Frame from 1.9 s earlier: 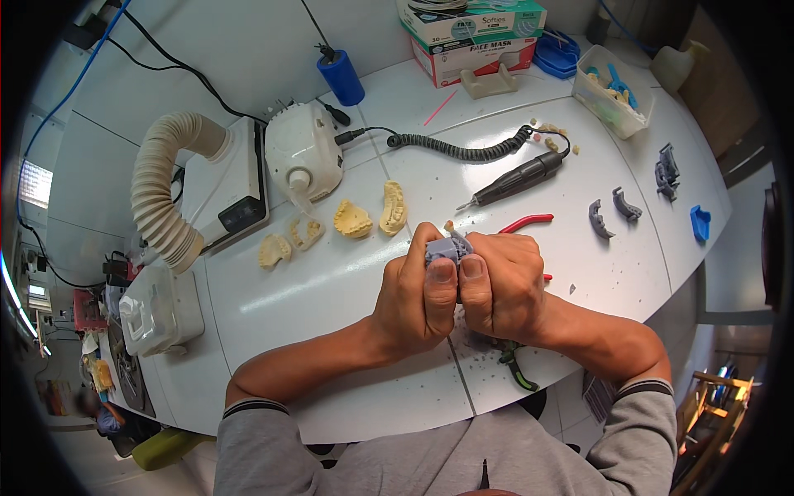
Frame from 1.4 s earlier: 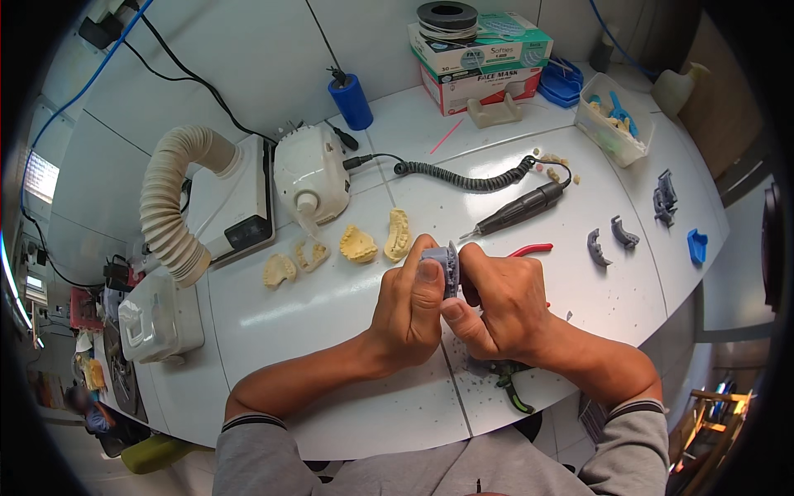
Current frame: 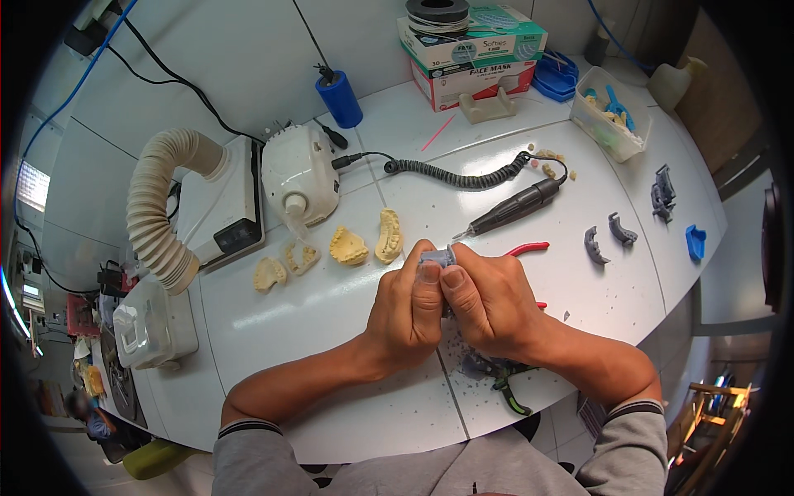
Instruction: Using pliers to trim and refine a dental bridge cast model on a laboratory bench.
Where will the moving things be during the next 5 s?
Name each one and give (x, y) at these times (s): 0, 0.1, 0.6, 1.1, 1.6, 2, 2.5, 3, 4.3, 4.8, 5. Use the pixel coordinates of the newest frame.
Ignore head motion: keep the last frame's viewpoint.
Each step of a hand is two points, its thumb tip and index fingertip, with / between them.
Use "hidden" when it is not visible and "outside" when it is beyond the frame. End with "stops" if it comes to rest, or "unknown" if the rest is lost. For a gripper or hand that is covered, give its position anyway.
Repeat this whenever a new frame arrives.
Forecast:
gray dental cast model: (433, 260) (433, 262) (436, 282) (403, 257) (426, 274) (434, 290) (432, 261) (457, 268) (451, 270) (440, 265) (439, 268)
gray resin support piece: (449, 257) (450, 259) (462, 280) (476, 306) (486, 327) stops
left hand: (433, 262)/(438, 282) (437, 268)/(440, 285) (418, 259)/(436, 283) (370, 233)/(416, 236) (408, 286)/(426, 242) (438, 324)/(449, 261) (421, 280)/(422, 244) (442, 309)/(448, 276) (442, 312)/(435, 260) (422, 285)/(431, 250) (427, 284)/(424, 244)
right hand: (439, 269)/(459, 288) (441, 272)/(458, 288) (468, 256)/(463, 285) (472, 314)/(475, 305) (445, 308)/(448, 275) (463, 286)/(465, 277) (484, 245)/(489, 237) (466, 268)/(463, 251) (470, 269)/(456, 234) (469, 283)/(450, 236) (461, 284)/(456, 239)

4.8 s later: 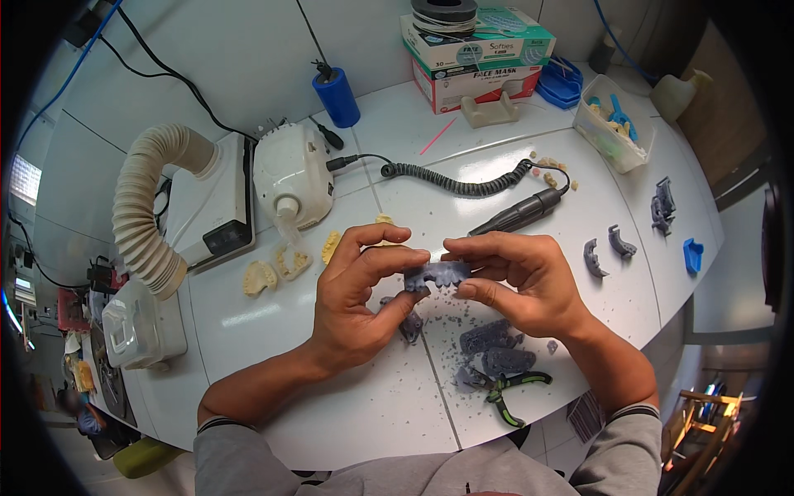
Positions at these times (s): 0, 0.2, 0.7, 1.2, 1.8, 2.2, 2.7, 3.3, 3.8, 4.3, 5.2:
gray dental cast model: (437, 275) (436, 279) (432, 288) (433, 286) (392, 297) (374, 292) (388, 296) (389, 300) (392, 305) stops
green and black pliers: (501, 389) (501, 389) (501, 389) (501, 389) (501, 389) (514, 393) (542, 351) (458, 300) (455, 301) (456, 304) (461, 318)
left hand: (417, 295)/(428, 260) (422, 296)/(421, 254) (430, 311)/(427, 268) (427, 309)/(426, 273) (387, 323)/(383, 297) (380, 318)/(363, 266) (380, 315)/(366, 271) (385, 321)/(369, 278) (387, 326)/(371, 282) (388, 329)/(370, 288) (385, 321)/(372, 288)
right hand: (465, 295)/(448, 246) (458, 296)/(454, 251) (460, 290)/(461, 275) (468, 279)/(466, 269) (530, 326)/(528, 289) (504, 414)/(517, 371) (524, 372)/(520, 318) (460, 322)/(441, 278) (456, 325)/(434, 285) (453, 329)/(434, 285) (450, 337)/(433, 302)

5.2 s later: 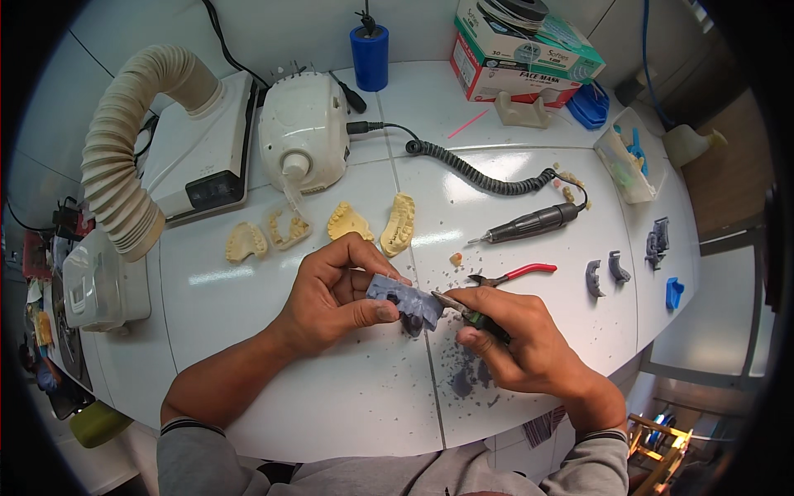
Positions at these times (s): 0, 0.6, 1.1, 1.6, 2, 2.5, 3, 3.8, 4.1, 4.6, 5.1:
green and black pliers: (476, 319) (478, 312) (473, 304) (476, 300) (473, 303) (476, 301) (472, 307) (478, 308) (460, 299) (454, 306) (450, 309)
left hand: (397, 313)/(383, 273) (399, 318)/(384, 271) (400, 323)/(382, 275) (394, 320)/(383, 280) (393, 325)/(379, 285) (396, 322)/(380, 282) (396, 323)/(380, 284) (389, 308)/(372, 273) (403, 323)/(399, 282) (408, 333)/(400, 293) (406, 332)/(401, 294)
right hand: (460, 336)/(447, 298) (468, 329)/(451, 281) (467, 327)/(453, 276) (470, 322)/(458, 269) (470, 329)/(454, 276) (469, 323)/(459, 267) (463, 328)/(452, 277) (476, 313)/(461, 267) (456, 321)/(441, 264) (457, 319)/(436, 272) (459, 321)/(435, 275)

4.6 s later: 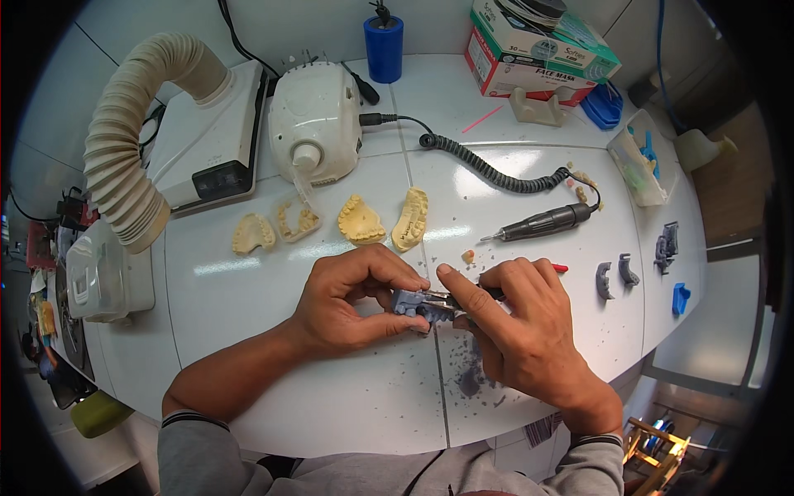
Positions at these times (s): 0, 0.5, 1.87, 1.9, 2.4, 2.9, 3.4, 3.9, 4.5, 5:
gray dental cast model: (422, 305) (420, 307) (424, 300) (422, 299) (407, 292) (406, 298) (411, 268) (417, 270) (419, 287) (417, 288)
green and black pliers: (465, 304) (460, 307) (488, 306) (488, 304) (462, 302) (455, 303) (505, 291) (523, 281) (497, 291) (490, 296)
left hand: (417, 329)/(410, 289) (415, 329)/(411, 290) (415, 321)/(416, 282) (415, 321)/(416, 282) (415, 313)/(405, 273) (414, 318)/(404, 281) (408, 300)/(400, 264) (398, 296)/(394, 257) (393, 293)/(412, 260) (391, 288)/(408, 264)
right hand: (467, 317)/(448, 269) (469, 319)/(446, 272) (466, 342)/(447, 271) (465, 335)/(450, 264) (451, 329)/(441, 262) (444, 325)/(434, 266) (470, 314)/(470, 242) (487, 286)/(497, 238) (461, 310)/(472, 255) (459, 316)/(467, 260)

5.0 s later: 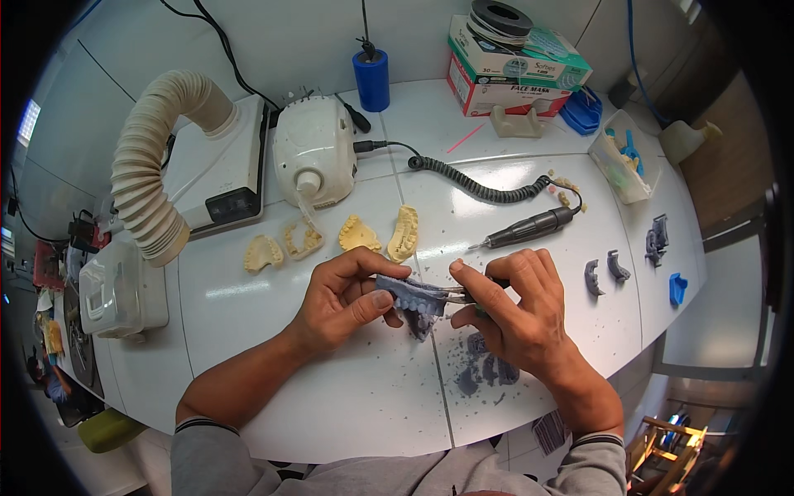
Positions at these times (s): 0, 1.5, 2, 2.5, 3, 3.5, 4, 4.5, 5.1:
gray dental cast model: (412, 295) (412, 299) (414, 299) (415, 293) (424, 291) (417, 307) (415, 312) (386, 285) (395, 279)
green and black pliers: (479, 298) (473, 306) (479, 314) (498, 290) (516, 296) (477, 307) (470, 326) (471, 297) (480, 290)
left hand: (387, 295)/(403, 274) (390, 301)/(409, 274) (391, 304)/(408, 277) (393, 304)/(406, 264) (402, 313)/(404, 273) (401, 318)/(415, 285) (405, 330)/(413, 291) (377, 282)/(397, 245) (386, 280)/(404, 238)
right hand: (452, 318)/(455, 266) (453, 329)/(449, 278) (452, 335)/(448, 283) (466, 318)/(470, 268) (478, 296)/(490, 270) (439, 308)/(443, 284) (439, 314)/(439, 301) (476, 297)/(461, 269) (465, 303)/(469, 266)

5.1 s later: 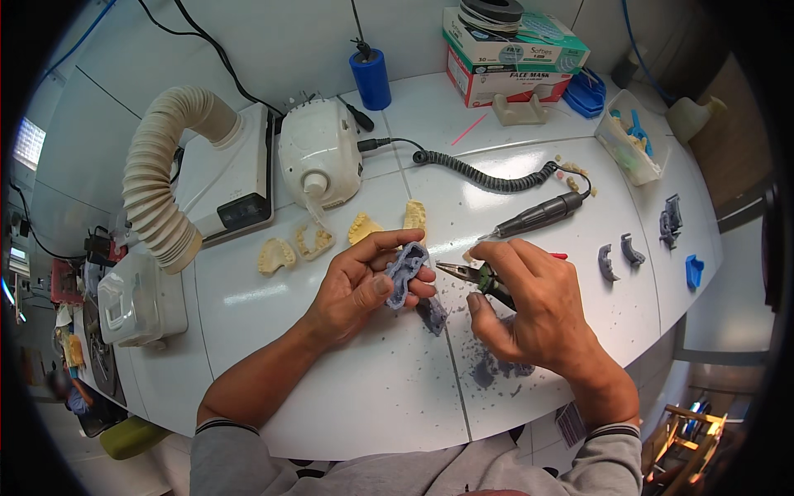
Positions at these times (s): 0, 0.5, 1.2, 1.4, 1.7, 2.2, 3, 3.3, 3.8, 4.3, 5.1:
gray dental cast model: (404, 273) (401, 263) (397, 271) (408, 277) (406, 278) (403, 279) (393, 269) (396, 270) (409, 290) (420, 312) (428, 318)
green and black pliers: (485, 279) (506, 248) (583, 252) (581, 250) (575, 270) stops
left hand: (393, 274)/(413, 232) (403, 288)/(407, 221) (402, 313)/(403, 220) (402, 320)/(414, 241) (376, 289)/(412, 255) (342, 237)/(421, 268) (342, 223)/(414, 267) (341, 227)/(416, 266) (370, 257)/(430, 290) (408, 273)/(432, 317) (421, 288)/(430, 327)
right hand: (476, 294)/(477, 256) (494, 265)/(505, 225) (575, 261)/(585, 247) (574, 256)/(587, 245) (567, 234)/(579, 225) (441, 311)/(431, 279) (509, 260)/(513, 246) (518, 284)/(527, 257) (455, 314)/(445, 285) (447, 322)/(439, 309) (460, 370)/(464, 365)

